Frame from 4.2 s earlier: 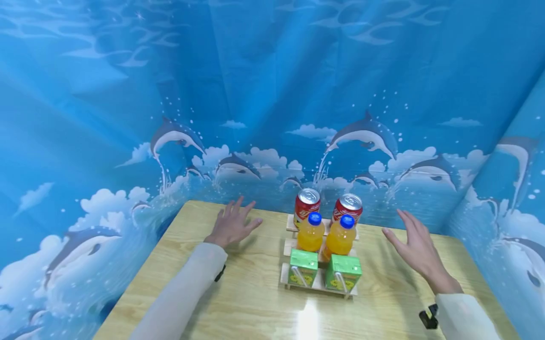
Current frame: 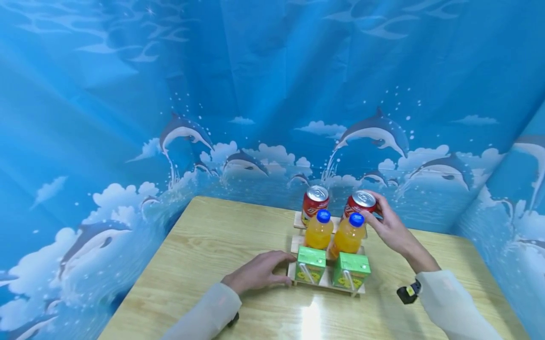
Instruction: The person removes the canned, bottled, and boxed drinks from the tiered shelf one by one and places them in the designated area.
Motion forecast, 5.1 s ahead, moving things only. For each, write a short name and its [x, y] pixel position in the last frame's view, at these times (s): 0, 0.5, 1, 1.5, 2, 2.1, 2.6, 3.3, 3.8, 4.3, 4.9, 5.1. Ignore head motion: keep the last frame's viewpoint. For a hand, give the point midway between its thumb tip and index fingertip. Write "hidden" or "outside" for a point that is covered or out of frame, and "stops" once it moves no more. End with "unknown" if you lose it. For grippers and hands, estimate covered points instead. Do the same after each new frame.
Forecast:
red cola can with white band: [360, 205] [376, 209] [396, 214] [411, 227] [412, 238] [411, 239] [408, 247] [407, 248] [407, 248] [397, 250] stops
right hand: [363, 201] [382, 198] [405, 203] [420, 217] [422, 231] [421, 233] [418, 241] [417, 244] [416, 241] [416, 230] [411, 209] [406, 204]

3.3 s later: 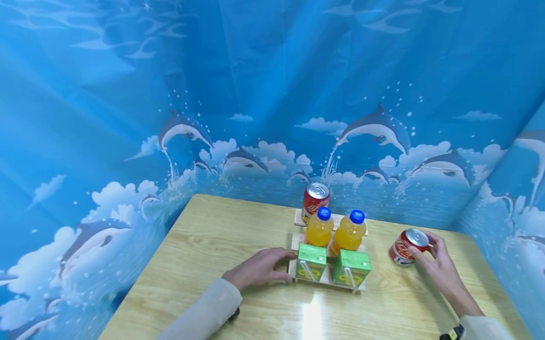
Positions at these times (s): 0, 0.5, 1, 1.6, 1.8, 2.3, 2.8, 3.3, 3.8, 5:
red cola can with white band: [409, 246] [409, 246] [397, 248] stops
right hand: [417, 241] [416, 238] [416, 227] [412, 207] [406, 201] [386, 188] [368, 178] [346, 174] [330, 177] [313, 193]

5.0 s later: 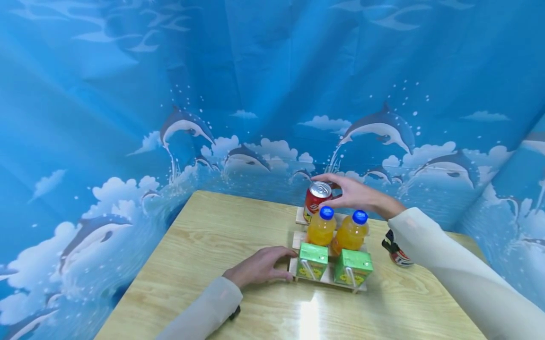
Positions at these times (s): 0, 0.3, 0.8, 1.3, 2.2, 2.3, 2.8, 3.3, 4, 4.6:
red cola can with yellow-black band: [318, 199] [318, 199] [318, 199] [322, 194] [353, 186] [358, 185] [379, 188] [400, 196] [429, 208] [449, 220]
right hand: [316, 192] [316, 194] [316, 194] [320, 186] [354, 175] [359, 175] [382, 177] [402, 184] [435, 195] [459, 207]

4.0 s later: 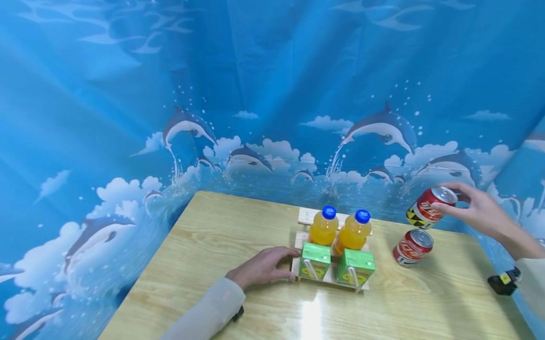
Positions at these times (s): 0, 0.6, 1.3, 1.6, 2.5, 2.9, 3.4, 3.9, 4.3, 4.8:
red cola can with yellow-black band: [431, 208] [452, 220] [461, 237] [460, 244] [454, 259] stops
right hand: [437, 195] [461, 206] [473, 225] [471, 233] [463, 247] [462, 247] [460, 235] [434, 219] [408, 215] [384, 217]

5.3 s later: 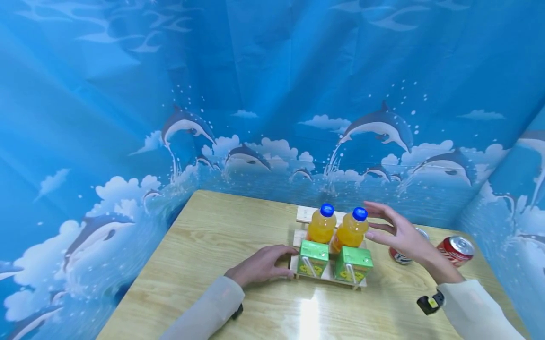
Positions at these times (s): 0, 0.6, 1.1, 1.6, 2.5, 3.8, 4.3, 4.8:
orange drink bottle with blue cap: [352, 230] [352, 230] [351, 230] [353, 231] [373, 226] [415, 239] [435, 250] [448, 261]
right hand: [365, 217] [354, 220] [353, 222] [356, 222] [377, 215] [422, 227] [441, 237] [456, 248]

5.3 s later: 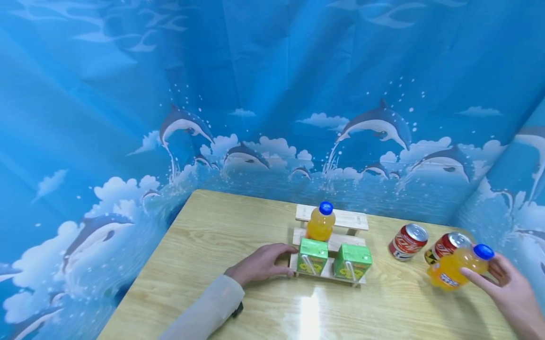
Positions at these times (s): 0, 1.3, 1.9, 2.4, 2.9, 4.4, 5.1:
orange drink bottle with blue cap: [459, 267] [465, 281] stops
right hand: [467, 253] [480, 273] [478, 273] [476, 259] [469, 245] [355, 216] [325, 217]

